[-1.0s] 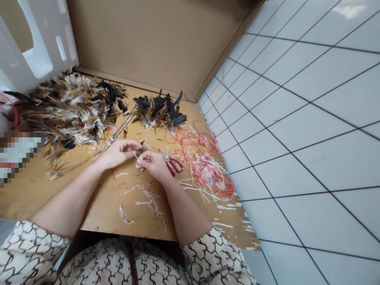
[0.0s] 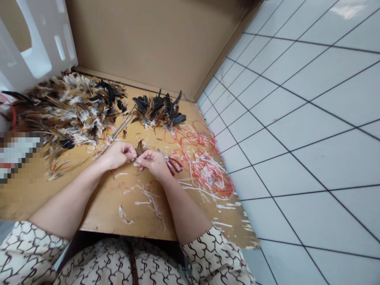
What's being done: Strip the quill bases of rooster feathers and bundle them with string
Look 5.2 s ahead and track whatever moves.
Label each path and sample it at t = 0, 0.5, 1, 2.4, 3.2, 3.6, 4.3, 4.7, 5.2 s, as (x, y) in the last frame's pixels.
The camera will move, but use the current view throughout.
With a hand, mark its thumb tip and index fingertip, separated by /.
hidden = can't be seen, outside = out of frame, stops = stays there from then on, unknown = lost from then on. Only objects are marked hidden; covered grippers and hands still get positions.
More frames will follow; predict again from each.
small brown feather bundle: (140, 151) (142, 150) (141, 149) (143, 151) (139, 145) (139, 145) (143, 139) (149, 136) (155, 114)
left hand: (136, 157)/(134, 159) (142, 161)/(137, 162) (139, 162)/(139, 154) (146, 159)/(142, 156) (137, 149)/(137, 149) (137, 148)/(136, 148) (140, 151)/(139, 150) (138, 150)/(137, 150) (131, 148)/(131, 147)
right hand: (134, 160)/(139, 160) (138, 161)/(143, 160) (136, 161)/(141, 159) (146, 156)/(142, 159) (147, 157)/(146, 161) (145, 157)/(146, 161) (136, 156)/(143, 156) (141, 149)/(147, 153) (149, 121)/(152, 121)

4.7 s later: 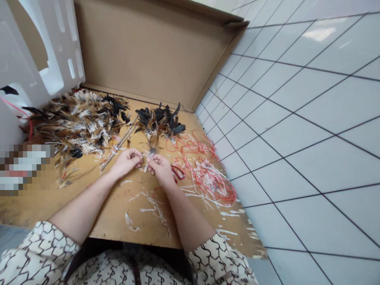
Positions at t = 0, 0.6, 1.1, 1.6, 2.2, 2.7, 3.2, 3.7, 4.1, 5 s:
small brown feather bundle: (152, 146) (157, 125) (154, 125) stops
tan and white feather bunch: hidden hidden hidden hidden (99, 151) (116, 152) (127, 157) (127, 159) (133, 163) (132, 164)
left hand: (143, 159)/(142, 158) (136, 157)/(136, 156) (125, 149)/(126, 149) (93, 144)/(92, 140) (99, 148)/(98, 150) (121, 149)/(114, 153) (127, 153)/(120, 160) (122, 152)/(125, 153) (130, 155)/(133, 157) (130, 159)/(134, 162)
right hand: (146, 158)/(150, 161) (151, 132)/(154, 132) (137, 151)/(139, 148) (132, 165)/(132, 164) (132, 167)/(130, 166) (132, 167)/(130, 166) (136, 163)/(134, 162) (135, 163)/(134, 162) (141, 153)/(143, 152) (137, 163)/(135, 162)

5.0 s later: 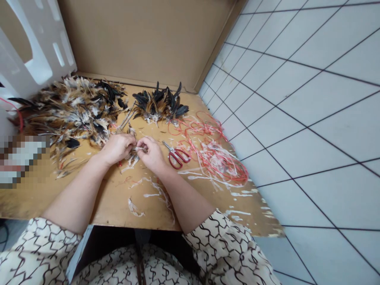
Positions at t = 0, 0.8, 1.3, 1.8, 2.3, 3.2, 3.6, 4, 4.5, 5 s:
tan and white feather bunch: (133, 150) (133, 148) (133, 148) (134, 149) (144, 136) (148, 131) (151, 131) (150, 131) (153, 131) (157, 132)
left hand: (130, 145)/(134, 149) (125, 141)/(128, 145) (126, 139)/(130, 144) (130, 140)/(136, 141) (139, 137)/(137, 142) (152, 141)/(146, 140) (155, 142)/(146, 140) (150, 143)/(146, 142) (153, 142)/(147, 145) (152, 147)/(149, 146)
right hand: (138, 149)/(135, 148) (146, 136)/(148, 137) (144, 142)/(141, 145) (136, 147)/(136, 153) (145, 138)/(148, 144) (145, 141)/(146, 146) (145, 141)/(150, 146) stops

